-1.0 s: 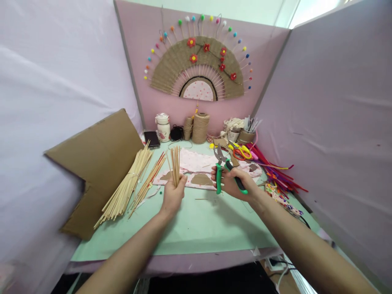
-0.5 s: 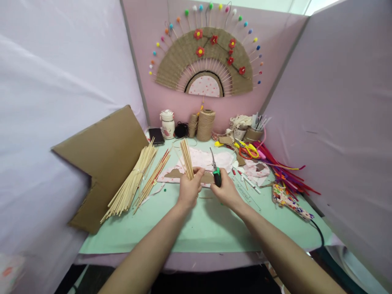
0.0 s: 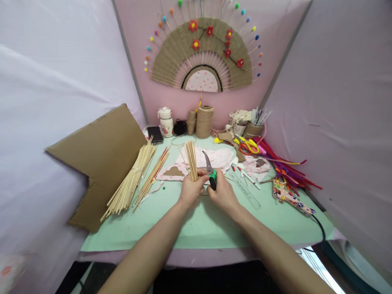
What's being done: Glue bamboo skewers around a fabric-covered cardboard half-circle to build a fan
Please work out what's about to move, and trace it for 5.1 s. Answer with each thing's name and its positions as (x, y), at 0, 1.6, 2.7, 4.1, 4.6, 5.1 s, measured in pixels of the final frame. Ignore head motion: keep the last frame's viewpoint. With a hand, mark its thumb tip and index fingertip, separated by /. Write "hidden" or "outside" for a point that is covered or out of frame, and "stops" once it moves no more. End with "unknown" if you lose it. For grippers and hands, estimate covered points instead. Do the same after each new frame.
green-handled pruning shears: (211, 175) (212, 180) (225, 153) (257, 115) stops
small bunch of trimmed bamboo skewers: (192, 164) (196, 166) (211, 153) (190, 159) (174, 152) (151, 151)
left hand: (211, 175)/(203, 176) (209, 177)/(206, 178) (234, 155)/(221, 161) (203, 156)/(203, 167) (185, 148)/(188, 158) (161, 147)/(164, 153)
right hand: (211, 186)/(211, 178) (212, 193)/(215, 184) (251, 152)/(239, 159) (254, 109)/(264, 106) unknown

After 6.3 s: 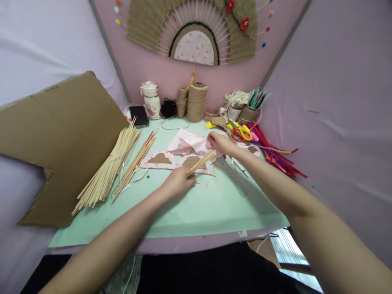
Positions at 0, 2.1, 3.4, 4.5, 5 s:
small bunch of trimmed bamboo skewers: (200, 164) (165, 137) (287, 232) (210, 167) (209, 168)
pink dotted fabric piece: (190, 143) (190, 122) (181, 129) stops
left hand: (195, 179)/(193, 176) (176, 148)/(176, 147) (273, 244)/(263, 244) (213, 183)/(212, 190) (214, 183)/(215, 185)
right hand: (210, 139)/(206, 138) (192, 126)/(197, 117) (284, 273)/(275, 261) (198, 173)/(196, 174) (199, 157)/(200, 163)

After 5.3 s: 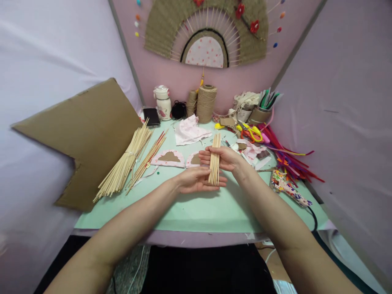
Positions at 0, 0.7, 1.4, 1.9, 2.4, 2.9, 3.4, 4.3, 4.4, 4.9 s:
small bunch of trimmed bamboo skewers: (215, 160) (213, 146) (201, 143) (215, 146) (204, 147) (200, 147) stops
fabric-covered cardboard half-circle: (168, 158) (168, 158) (176, 156) (179, 177) (176, 180) (176, 180) (176, 180) (175, 145) stops
fabric-covered cardboard half-circle: (195, 160) (195, 160) (201, 158) (215, 187) (215, 187) (215, 187) (215, 187) (202, 185) (206, 185) (199, 186)
left hand: (214, 169)/(224, 175) (197, 155)/(196, 153) (177, 158)/(174, 153) (180, 170)/(178, 163) (135, 156)/(133, 154) (187, 151)/(190, 147) unknown
right hand: (206, 149)/(205, 150) (217, 153)/(216, 154) (200, 153)/(201, 147) (203, 146)/(202, 149) (194, 142)/(197, 140) (201, 145)/(200, 142) (218, 168)/(216, 159) (215, 188)/(215, 168) (229, 182)/(231, 167) (252, 165)/(249, 167)

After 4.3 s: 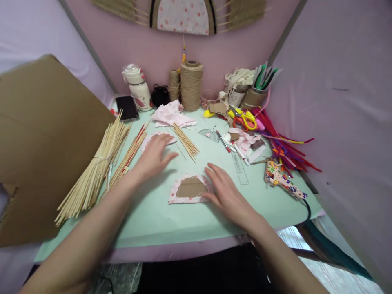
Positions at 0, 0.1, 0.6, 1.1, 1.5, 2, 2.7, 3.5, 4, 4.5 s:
fabric-covered cardboard half-circle: (157, 142) (157, 141) (157, 141) (157, 141) (157, 141) (160, 140) (144, 139) stops
floral hot glue gun: (282, 179) (282, 179) (282, 179) (282, 179) (282, 179) (282, 179) (282, 179) (281, 177) (287, 187) (307, 184)
single bamboo skewer: hidden hidden hidden hidden hidden hidden hidden (189, 158) (175, 181) (159, 156)
white marker pen: (241, 155) (241, 155) (239, 152) (236, 131) (234, 131) hidden hidden hidden hidden hidden
left hand: (178, 155)/(175, 140) (192, 181)/(191, 160) (185, 201)/(193, 178) (185, 204)/(191, 179) (186, 207)/(190, 177) (162, 147)/(161, 133) (176, 152)/(181, 150) (188, 149)/(195, 154) (165, 175)/(174, 175) (165, 168)/(157, 144)
right hand: (205, 192)/(204, 169) (220, 182)/(222, 164) (246, 159)/(242, 161) (238, 141)/(235, 140) (233, 139)/(232, 142) (209, 162)/(209, 157) (196, 148)/(196, 147) (279, 183)/(286, 175) (292, 195)/(289, 179) (299, 182)/(302, 191)

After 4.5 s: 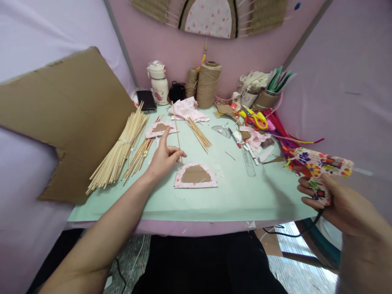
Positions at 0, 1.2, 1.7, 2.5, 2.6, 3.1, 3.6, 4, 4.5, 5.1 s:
floral hot glue gun: (317, 166) (212, 168) (194, 167) (193, 166) (194, 166) (190, 166) (189, 166) stops
single bamboo skewer: (178, 141) (187, 145) (185, 153) stops
left hand: (183, 152)/(177, 131) (195, 152)/(189, 154) (192, 159)/(187, 160) (190, 156)/(186, 160) stops
right hand: (309, 169)/(310, 180) (224, 166)/(225, 180) (208, 167)/(218, 178) (207, 165)/(217, 176) (208, 165)/(217, 176) (206, 166)/(217, 175) stops

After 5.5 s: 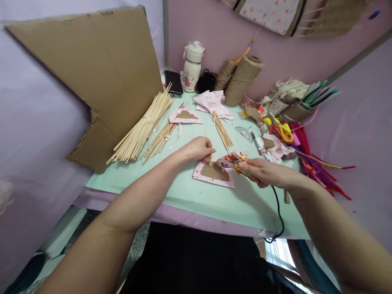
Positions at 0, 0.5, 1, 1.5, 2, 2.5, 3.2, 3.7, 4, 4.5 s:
floral hot glue gun: (235, 161) (235, 160) (235, 158) (234, 157) (234, 155) (235, 156) (251, 149) (301, 188) (296, 187) (307, 193)
single bamboo skewer: (211, 148) (211, 148) (211, 148) (211, 148) (212, 149) (211, 149) (211, 147) (217, 145) stops
left hand: (215, 151)/(212, 153) (215, 151)/(212, 153) (215, 150)/(212, 154) (215, 151)/(212, 154) (214, 151)/(211, 153) (214, 151)/(211, 153) (214, 150)/(212, 152) (221, 149)/(215, 152) stops
right hand: (235, 165)/(245, 176) (235, 162)/(241, 174) (235, 160)/(241, 173) (235, 159)/(241, 172) (235, 158)/(240, 171) (235, 157)/(241, 170) (246, 153)/(245, 163) (300, 194)/(302, 185) (303, 192)/(312, 187) (217, 135)/(221, 139)

